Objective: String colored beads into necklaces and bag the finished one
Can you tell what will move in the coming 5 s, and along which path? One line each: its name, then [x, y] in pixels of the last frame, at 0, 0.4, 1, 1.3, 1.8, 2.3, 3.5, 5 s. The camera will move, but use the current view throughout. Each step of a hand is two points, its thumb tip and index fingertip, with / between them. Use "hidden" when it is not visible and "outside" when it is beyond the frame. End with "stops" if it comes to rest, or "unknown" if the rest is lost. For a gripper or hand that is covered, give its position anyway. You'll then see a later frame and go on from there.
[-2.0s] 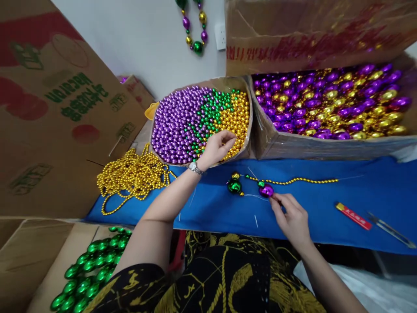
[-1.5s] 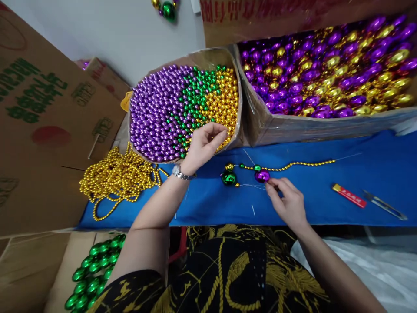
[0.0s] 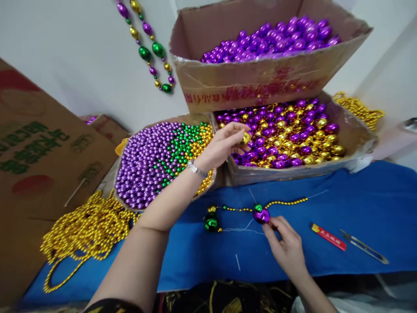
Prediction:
long beading needle: [255, 201] [232, 208] [223, 215] hidden hidden hidden hidden [220, 221]
large purple bead: [261, 216] [246, 222] [240, 225] [239, 226] [235, 227] stops
small green bead: [258, 208] [240, 213] [232, 218] [230, 219] [227, 221] [225, 221] [230, 219] [226, 221]
large gold bead: [246, 137] [214, 187] [209, 200] [213, 209] [208, 214] [209, 217] [223, 210] [217, 211]
left hand: [245, 134]/[251, 131] [206, 187]/[211, 182] [203, 210]/[208, 195] [208, 225]/[207, 207] [200, 227]/[202, 210] [203, 231]/[203, 212] [179, 178]/[181, 178] [192, 212]/[197, 204]
right hand: [265, 226]/[262, 224] [251, 238]/[247, 232] [243, 241]/[239, 236] [241, 241]/[237, 237] [237, 241]/[235, 237] [234, 242]/[233, 237] [236, 242]/[236, 241] [238, 245]/[236, 241]

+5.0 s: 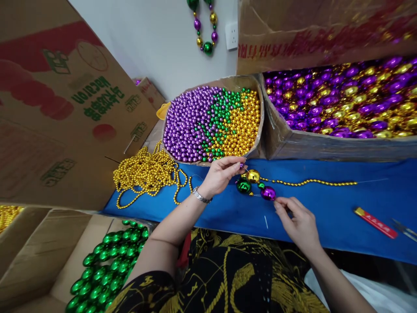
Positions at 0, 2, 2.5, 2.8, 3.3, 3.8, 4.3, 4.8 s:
partly strung bead necklace: [265, 179] hidden [259, 172] stops
long beading needle: [259, 183] hidden hidden [290, 201] [239, 202] [238, 202] [238, 200] [244, 201]
large purple bead: [268, 193] [225, 183] stops
small green bead: [261, 186] [229, 189] stops
large gold bead: [253, 176] [237, 190] stops
small purple bead: [242, 165] [247, 192] stops
large green bead: hidden hidden hidden hidden [193, 183] [213, 182] [210, 182] [212, 185]
left hand: [242, 165]/[244, 160] [202, 189]/[209, 180] [148, 231]/[142, 232] [140, 219]/[137, 223] [186, 179]/[194, 177] [208, 182]/[209, 176] [210, 185]/[207, 175] [221, 195]/[204, 175]

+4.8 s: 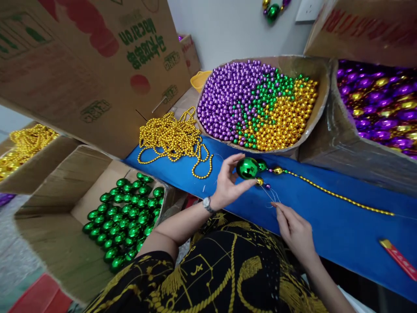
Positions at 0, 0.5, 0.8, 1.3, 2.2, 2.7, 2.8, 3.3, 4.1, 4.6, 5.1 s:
long beading needle: [268, 194] [265, 192] [268, 196] [272, 199] [276, 179] [277, 177] [277, 177] [275, 177] hidden hidden outside
large green bead: [248, 168] [244, 164] [254, 176] [263, 185] [284, 195] [282, 193] [282, 193] [282, 193] [284, 197] [294, 199] [277, 188]
small gold bead: hidden hidden hidden hidden hidden [271, 161] [270, 162] [269, 162] [289, 188] [285, 193] [282, 197]
left hand: [255, 181]/[242, 155] [246, 165]/[241, 157] [261, 188]/[251, 166] [270, 205]/[262, 176] [275, 141]/[275, 138] [272, 159]/[272, 160] [272, 161]/[272, 160] [270, 162]/[274, 158] [293, 186]/[289, 185] [331, 190]/[334, 181] [276, 198]/[276, 194]
right hand: [277, 212]/[271, 203] [277, 213]/[272, 204] [274, 208]/[269, 201] [274, 207]/[269, 201] [294, 210]/[291, 216] [294, 211]/[285, 208] [294, 211]/[286, 207] [295, 211]/[286, 206] [293, 207]/[287, 206] [310, 202]/[301, 193] outside

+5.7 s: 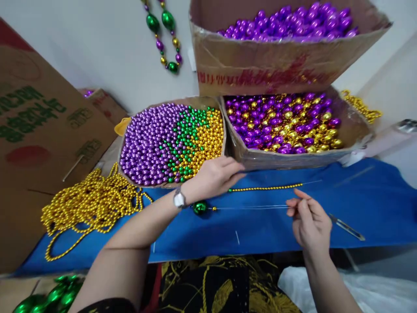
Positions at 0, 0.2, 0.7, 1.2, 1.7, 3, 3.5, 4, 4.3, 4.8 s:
long beading needle: [297, 186] [291, 184] [276, 181] [246, 185] [247, 191] [241, 198] [239, 201] [235, 202] stops
large purple bead: hidden hidden [257, 138] [226, 168] [226, 178] [222, 190] [220, 189] [217, 192] [217, 192] [213, 191]
left hand: [242, 177]/[243, 173] [263, 140]/[263, 139] [259, 140]/[260, 130] [226, 171]/[227, 161] [233, 187]/[233, 171] [230, 201]/[229, 183] [226, 199]/[224, 181] [222, 203]/[220, 183] [220, 204]/[221, 182] [216, 197]/[217, 183]
right hand: [297, 202]/[291, 194] [288, 204]/[281, 195] [277, 207]/[269, 197] [262, 210]/[255, 198] [262, 209]/[254, 199] [250, 210]/[244, 203] [246, 213]/[239, 209] [242, 213]/[235, 209] stops

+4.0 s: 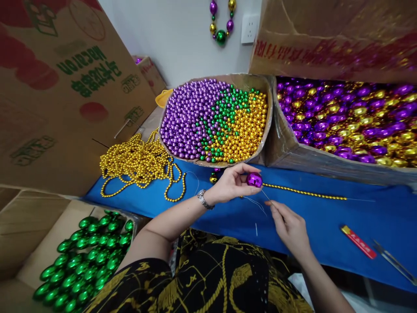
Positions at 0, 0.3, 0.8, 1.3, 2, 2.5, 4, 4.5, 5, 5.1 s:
long beading needle: [267, 197] [266, 197] [263, 196] [259, 196] [261, 178] [257, 181] [303, 182] [274, 176] [268, 176] [266, 178]
large purple bead: [255, 181] [255, 181] [251, 179] [247, 176] [269, 194] [266, 195] [310, 201] [284, 195] [279, 196] [277, 195]
small green bead: hidden hidden hidden hidden hidden [241, 155] [307, 191] [279, 185] [273, 186] [270, 186]
large gold bead: hidden hidden hidden hidden hidden hidden [349, 133] [267, 156] [262, 160] [262, 164]
left hand: [259, 193]/[259, 173] [257, 194]/[261, 172] [255, 186]/[255, 172] [253, 186]/[252, 170] [220, 151]/[223, 151] [239, 149]/[243, 151] [348, 144]/[363, 140] [267, 154]/[272, 148] [261, 157]/[266, 150] [264, 169]/[269, 157]
right hand: [273, 209]/[264, 203] [271, 210]/[263, 204] [270, 210]/[262, 205] [265, 210]/[257, 202] [273, 209]/[268, 204] [270, 208]/[266, 203] [311, 213]/[303, 210] [288, 211]/[283, 205] [284, 212]/[278, 204] [282, 211]/[277, 203]

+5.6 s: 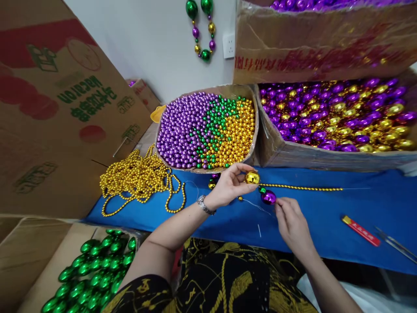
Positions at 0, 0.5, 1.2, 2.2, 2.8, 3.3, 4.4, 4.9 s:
partly strung bead necklace: [261, 185] [261, 185] [261, 185] [261, 185] [261, 185] [253, 183] [252, 179] [252, 177]
long beading needle: hidden hidden [263, 169] [232, 174] [261, 175] [298, 177] hidden hidden
large purple bead: [268, 198] [267, 198] [266, 194] [253, 198] [260, 205] hidden [211, 204] [211, 204]
small green bead: [263, 190] [261, 190] [265, 187] [247, 190] [256, 200] hidden [217, 207] [217, 207]
large gold bead: [252, 178] [248, 178] [264, 178] [239, 181] [253, 196] hidden [224, 204] [224, 204]
small purple bead: hidden hidden hidden [224, 167] [247, 191] hidden [233, 200] [233, 200]
left hand: [258, 188]/[252, 172] [252, 187]/[247, 172] [221, 156]/[223, 151] [222, 167]/[227, 164] [248, 189]/[247, 188] [277, 209]/[279, 185] [178, 209]/[177, 196] [128, 274]/[123, 274]
right hand: [276, 207]/[273, 203] [274, 207]/[270, 204] [265, 205]/[265, 207] [259, 210]/[257, 209] [265, 209]/[265, 202] [281, 200]/[274, 197] unknown

